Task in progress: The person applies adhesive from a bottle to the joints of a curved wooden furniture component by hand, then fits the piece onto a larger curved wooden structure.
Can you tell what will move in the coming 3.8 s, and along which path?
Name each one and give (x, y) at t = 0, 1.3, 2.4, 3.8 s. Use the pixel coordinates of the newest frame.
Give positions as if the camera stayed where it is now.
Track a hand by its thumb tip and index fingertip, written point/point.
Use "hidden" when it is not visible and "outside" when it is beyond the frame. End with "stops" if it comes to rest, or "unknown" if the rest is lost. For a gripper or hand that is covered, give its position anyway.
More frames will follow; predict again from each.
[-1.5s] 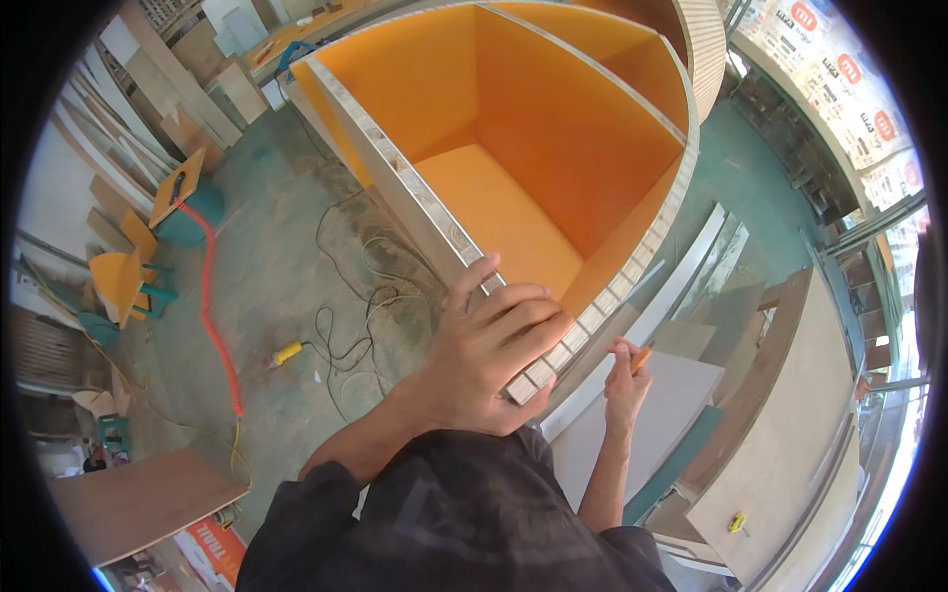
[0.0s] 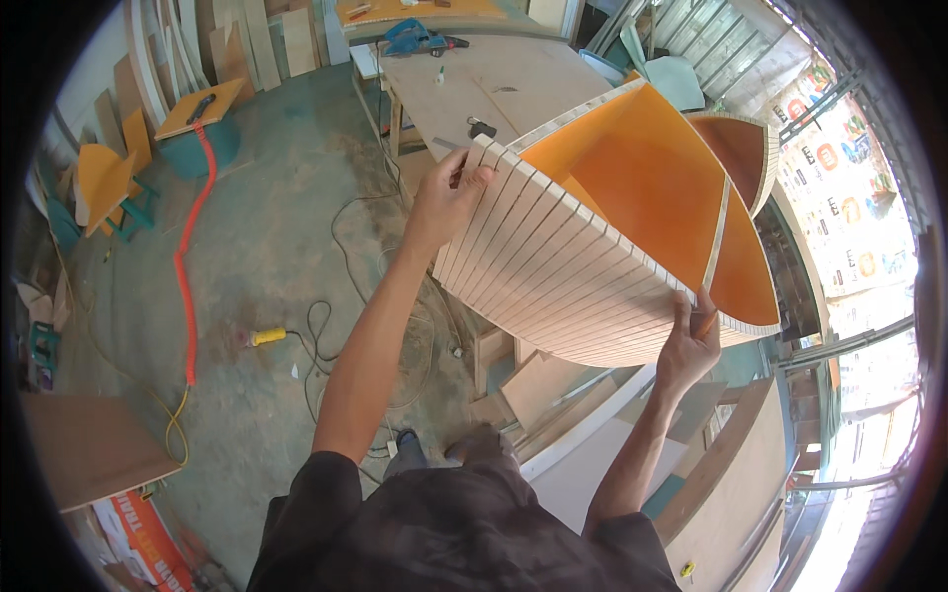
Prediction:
curved slatted wooden shelf unit with orange interior: (607, 237) (612, 211) stops
orange utility knife: (707, 321) (648, 261) (458, 117) hidden
left hand: (495, 169)/(489, 159) (473, 158)/(481, 154) (302, 192)/(297, 197) (414, 83)/(413, 80)
right hand: (681, 293)/(701, 288) (604, 239)/(602, 227) (454, 123)/(459, 125) (401, 230)/(404, 230)

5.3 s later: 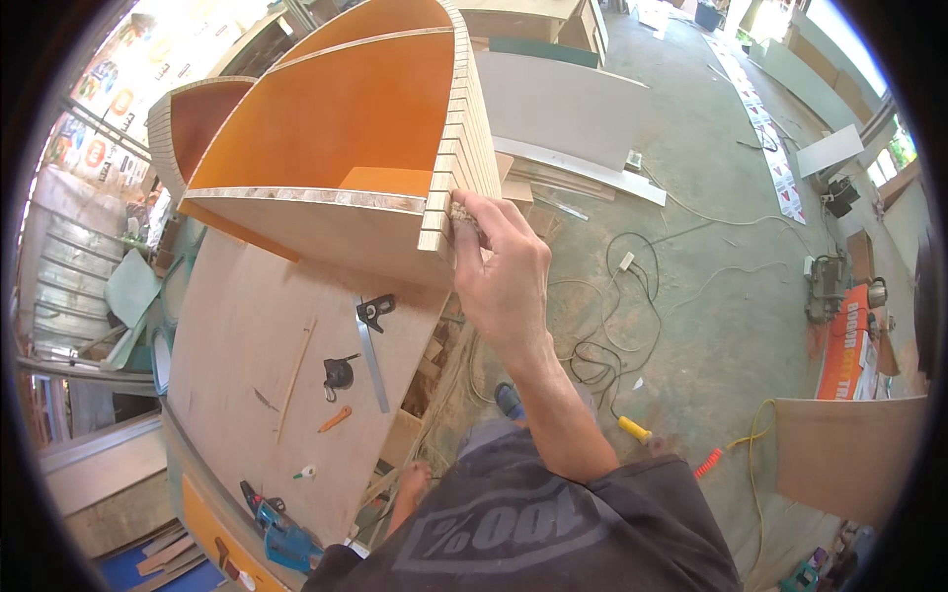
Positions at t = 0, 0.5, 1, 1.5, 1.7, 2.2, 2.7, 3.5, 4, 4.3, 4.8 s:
curved slatted wooden shelf unit with orange interior: (348, 148) (348, 148) (343, 180) (298, 170) (288, 173) (220, 250) (220, 250) (245, 202) (253, 214) (253, 214) (260, 209)
combination square with steel blade and black head: (369, 337) (369, 337) (369, 337) (369, 337) (371, 330) (378, 313) (360, 361) stops
left hand: (429, 463)/(435, 467) (494, 306)/(429, 284) (471, 256)/(397, 244) (366, 241)/(320, 221) (357, 248)/(321, 227) (397, 326)/(384, 304) (302, 288)/(296, 279) (254, 158)/(271, 147) stops
right hand: (459, 226)/(457, 196) (466, 220)/(464, 196) (450, 205)/(444, 186) (325, 211)/(327, 192) (302, 225)/(300, 202) (316, 212)/(320, 197) (304, 224)/(304, 211) (309, 228)/(304, 217) (315, 228)/(311, 219) (297, 253)/(309, 225) (294, 276)/(328, 237)

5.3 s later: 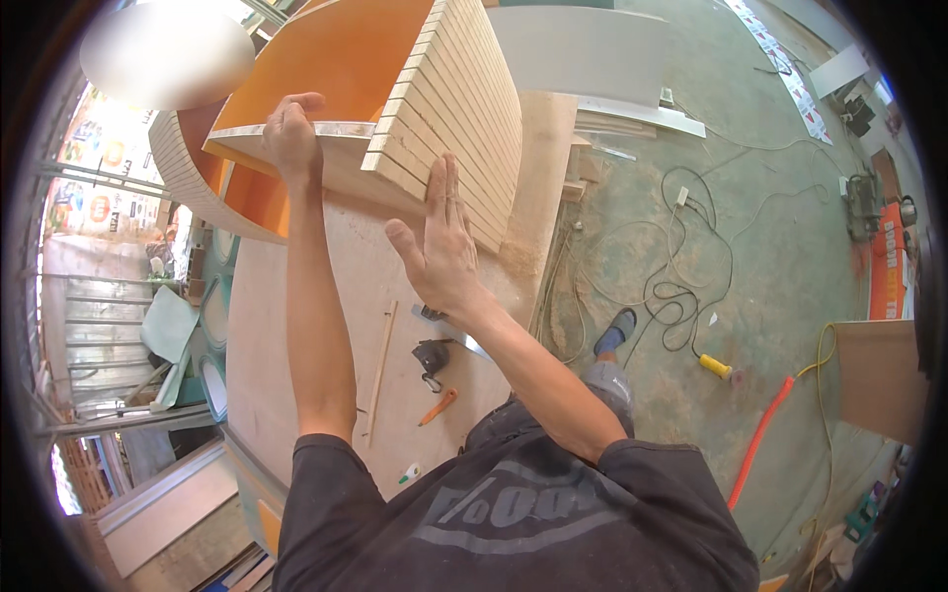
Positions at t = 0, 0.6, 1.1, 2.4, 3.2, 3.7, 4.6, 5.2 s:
curved slatted wooden shelf unit with orange interior: (382, 107) (409, 136) (385, 142) (429, 131) (452, 127) (453, 122) (418, 121) (423, 122)
left hand: (290, 114)/(312, 103) (287, 117)/(309, 107) (291, 114)/(310, 108) (290, 120)/(297, 122) (290, 120)/(293, 121) (290, 123)/(293, 125) stops
right hand: (375, 226)/(433, 159) (464, 246)/(495, 200) (508, 266)/(509, 244) (481, 241)/(498, 232) unknown

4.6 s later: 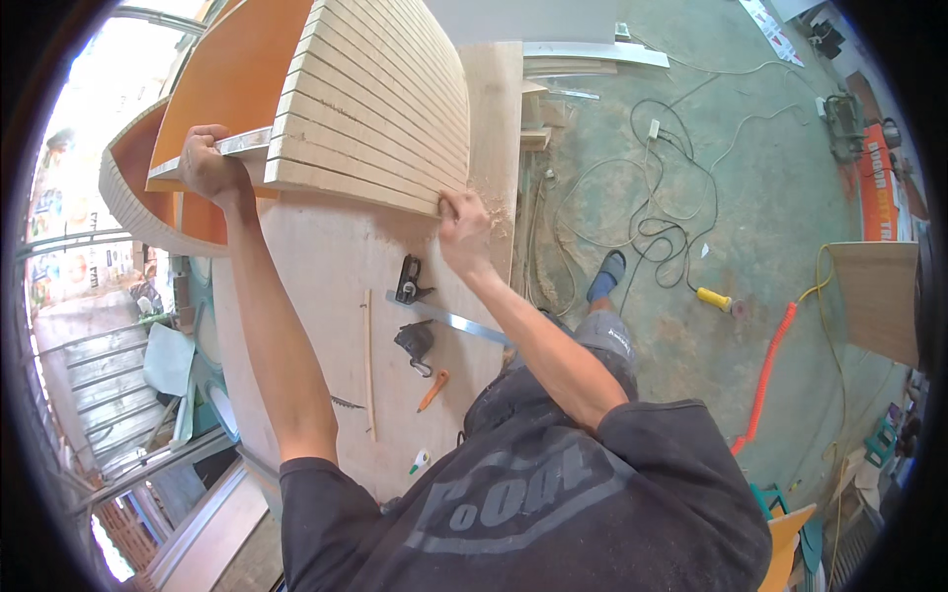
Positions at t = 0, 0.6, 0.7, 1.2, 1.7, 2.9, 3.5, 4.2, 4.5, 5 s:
right hand: (444, 203)/(448, 189) (422, 203)/(451, 185) (432, 190)/(458, 180) (420, 191)/(452, 180) (396, 212)/(428, 181) (435, 197)/(435, 182) (400, 204)/(444, 180) (380, 205)/(423, 164) (401, 220)/(439, 182) (373, 241)/(404, 168)

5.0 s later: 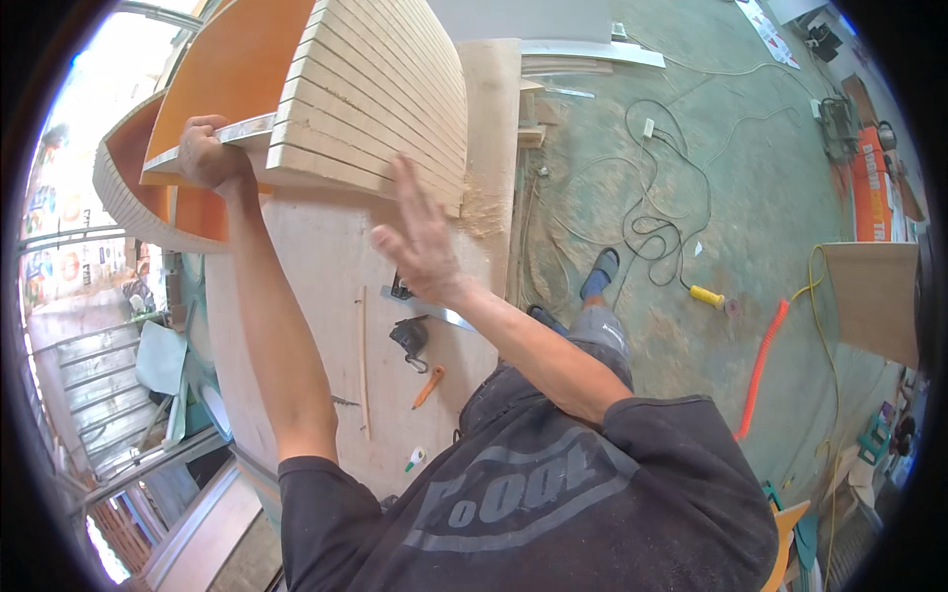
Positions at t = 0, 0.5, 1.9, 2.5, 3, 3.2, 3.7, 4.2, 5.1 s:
curved slatted wooden shelf unit with orange interior: (311, 101) (306, 103) (308, 100) (302, 101) (310, 96) (305, 98) (304, 98) (296, 95) (291, 93)
right hand: (368, 236)/(399, 163) (471, 239)/(464, 211) (376, 221)/(414, 167) (366, 200)/(420, 157) (381, 195)/(423, 154) unknown

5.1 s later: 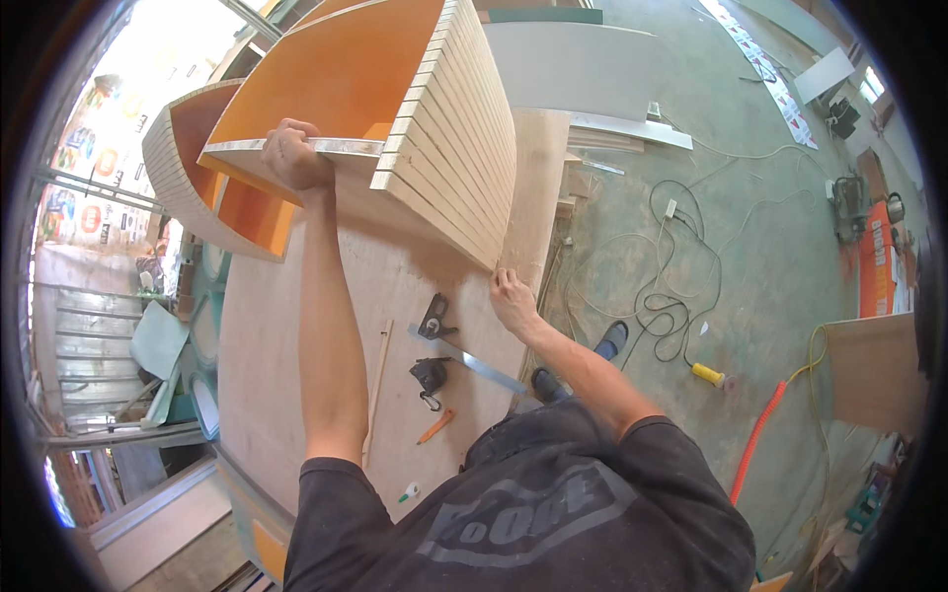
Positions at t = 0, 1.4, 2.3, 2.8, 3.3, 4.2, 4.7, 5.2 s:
curved slatted wooden shelf unit with orange interior: (378, 126) (380, 130) (381, 130) (386, 126) (383, 128) (397, 142) stops
left hand: (303, 134)/(310, 145) (301, 134)/(312, 138) (303, 132)/(311, 141) (301, 133)/(311, 140) (297, 135)/(303, 146) (294, 135)/(293, 147) (283, 157)/(288, 163) (273, 162)/(282, 172)
right hand: (498, 295)/(498, 279) (414, 239)/(463, 200) (357, 246)/(436, 155) (335, 251)/(419, 140) (394, 246)/(455, 180) (467, 303)/(493, 266) (499, 282)/(498, 251) (491, 306)/(494, 267)

